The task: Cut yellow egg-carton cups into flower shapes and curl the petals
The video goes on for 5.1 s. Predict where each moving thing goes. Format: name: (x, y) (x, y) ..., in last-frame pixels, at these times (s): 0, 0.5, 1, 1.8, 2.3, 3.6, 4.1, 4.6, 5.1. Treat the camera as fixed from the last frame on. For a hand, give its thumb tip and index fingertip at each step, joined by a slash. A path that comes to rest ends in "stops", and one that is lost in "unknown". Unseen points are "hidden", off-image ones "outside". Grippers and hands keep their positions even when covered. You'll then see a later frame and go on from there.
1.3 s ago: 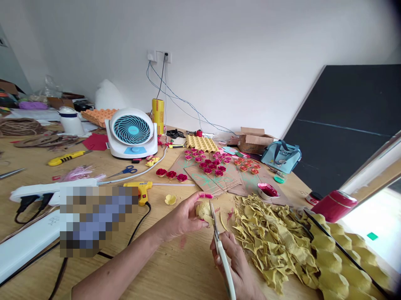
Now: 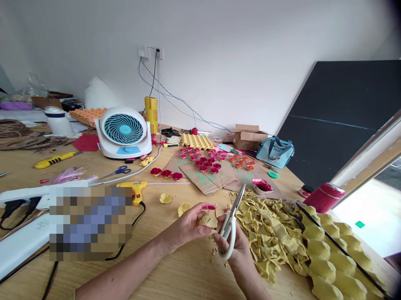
white-handled scissors: (231, 218) (228, 218) (225, 222) (211, 229) (211, 231) stops
yellow egg-carton cup: (209, 219) (202, 220) (196, 211) (200, 211) (201, 216) (201, 219) (202, 219) (202, 218) (195, 215)
left hand: (213, 230)/(216, 210) (206, 228)/(212, 209) (203, 214)/(204, 204) (202, 209)/(199, 205) (204, 212)/(200, 210) (207, 216)/(201, 216) (208, 216)/(201, 216) (207, 216)/(200, 213) (201, 215)/(195, 205)
right hand: (216, 233)/(218, 223) (215, 231)/(218, 220) (221, 228)/(215, 235) (206, 237)/(212, 250) (206, 241)/(208, 247) (208, 245)/(203, 237) (210, 245)/(207, 250) (210, 248)/(207, 254) (206, 245)/(210, 256)

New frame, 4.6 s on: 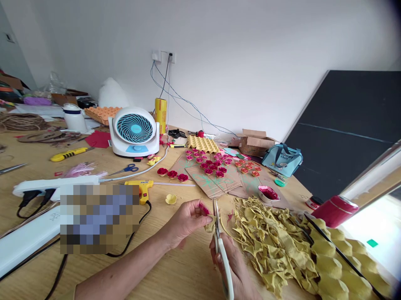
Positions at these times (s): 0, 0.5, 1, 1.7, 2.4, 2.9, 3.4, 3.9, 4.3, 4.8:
white-handled scissors: (218, 237) (216, 238) (233, 228) (240, 225) (240, 228) (221, 234) stops
yellow egg-carton cup: (209, 223) (202, 218) (208, 225) (212, 237) (217, 223) (209, 209) (208, 210) stops
left hand: (215, 221)/(207, 217) (209, 219)/(203, 208) (211, 225)/(212, 209) (218, 260)/(225, 216) (220, 232)/(218, 213) (214, 217)/(209, 200) (215, 219)/(210, 201) (215, 221)/(210, 203) (217, 223)/(211, 205) (217, 223)/(211, 206)
right hand: (217, 254)/(212, 259) (212, 251)/(215, 262) (222, 241)/(221, 236) (225, 235)/(227, 229) (225, 236)/(227, 231) (214, 249)/(214, 239) (216, 252)/(212, 245) (217, 251)/(209, 246) (218, 253)/(208, 239) (218, 253)/(211, 250)

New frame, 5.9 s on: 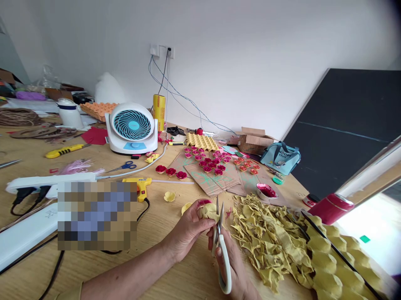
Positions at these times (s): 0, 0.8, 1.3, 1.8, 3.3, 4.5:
white-handled scissors: (219, 234) (218, 234) (215, 237) (225, 229) (238, 224) (233, 225)
yellow egg-carton cup: (209, 212) (205, 209) (203, 208) (205, 211) (191, 189) (184, 194)
left hand: (216, 223)/(210, 206) (215, 222)/(211, 201) (211, 224)/(211, 200) (211, 225)/(212, 200) (190, 190)/(190, 189) (173, 195)/(182, 190)
right hand: (218, 249)/(210, 251) (217, 249)/(208, 246) (213, 252)/(209, 251) (217, 238)/(215, 238) (223, 232)/(225, 225) (221, 235)/(220, 230)

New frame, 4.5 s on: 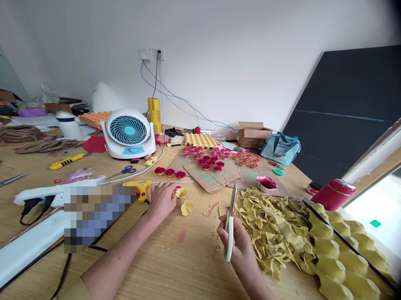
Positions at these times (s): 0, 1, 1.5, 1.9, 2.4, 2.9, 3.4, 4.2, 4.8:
white-handled scissors: (231, 218) (221, 227) (221, 221) (224, 218) (230, 214) (223, 219) (218, 223) stops
yellow egg-carton cup: (187, 208) (205, 237) (206, 235) (211, 230) (213, 222) (210, 213) (205, 209) (206, 212) (208, 214)
left hand: (172, 195)/(180, 189) (211, 231)/(213, 226) (211, 218)/(212, 221) (216, 232)/(212, 222) (211, 223)/(213, 215) (210, 216)/(206, 205) (204, 206)/(200, 196) (207, 210)/(203, 199) (210, 215)/(208, 201)
right hand: (219, 228)/(218, 224) (217, 241)/(211, 230) (213, 240)/(213, 234) (215, 235)/(217, 233) (217, 230)/(219, 218) (217, 232)/(220, 232) (216, 232)/(221, 240) (217, 235)/(220, 234) (216, 237)/(219, 233)

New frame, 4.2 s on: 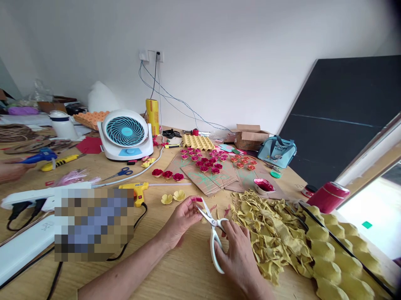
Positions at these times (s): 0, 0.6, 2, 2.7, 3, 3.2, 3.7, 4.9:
white-handled scissors: (215, 226) (215, 226) (216, 230) (215, 230) (228, 222) (232, 216) (233, 216) (218, 227)
yellow egg-carton cup: (205, 216) (207, 218) (207, 219) (201, 218) (201, 220) (201, 224) (210, 231) (202, 206)
left hand: (206, 214)/(202, 203) (209, 219)/(206, 204) (210, 220)/(207, 201) (202, 218)/(205, 195) (203, 222)/(206, 197) (205, 232)/(210, 200) (211, 247)/(217, 208) (204, 212)/(201, 196)
right hand: (216, 239)/(218, 238) (215, 241)/(217, 237) (214, 242)/(218, 244) (213, 239)/(221, 251) (220, 231)/(220, 230) (219, 233)/(221, 219) (219, 231)/(222, 220) (213, 238)/(218, 245)

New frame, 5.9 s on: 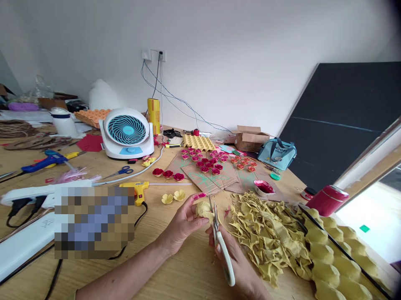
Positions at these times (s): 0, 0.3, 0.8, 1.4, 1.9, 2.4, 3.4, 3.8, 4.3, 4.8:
white-handled scissors: (217, 230) (217, 230) (217, 231) (218, 232) (216, 234) (216, 235) (232, 218) (218, 225) stops
yellow egg-carton cup: (204, 210) (205, 209) (206, 210) (204, 210) (201, 208) (200, 210) (211, 226) (204, 211) (205, 213) (207, 218)
left hand: (209, 219)/(205, 197) (210, 219)/(206, 198) (210, 221)/(206, 199) (209, 220)/(206, 196) (208, 221)/(207, 194) (205, 223)/(207, 195) (212, 226)/(214, 211) (205, 208)/(200, 194) (205, 209)/(202, 195) (208, 214)/(205, 199)
right hand: (215, 246)/(209, 235) (215, 247)/(209, 234) (216, 246)/(208, 234) (216, 248)/(211, 248) (214, 249)/(212, 251) (211, 249)/(213, 254) (218, 235)/(221, 221) (216, 239)/(221, 241) (215, 240)/(219, 239) (213, 243)/(219, 241)

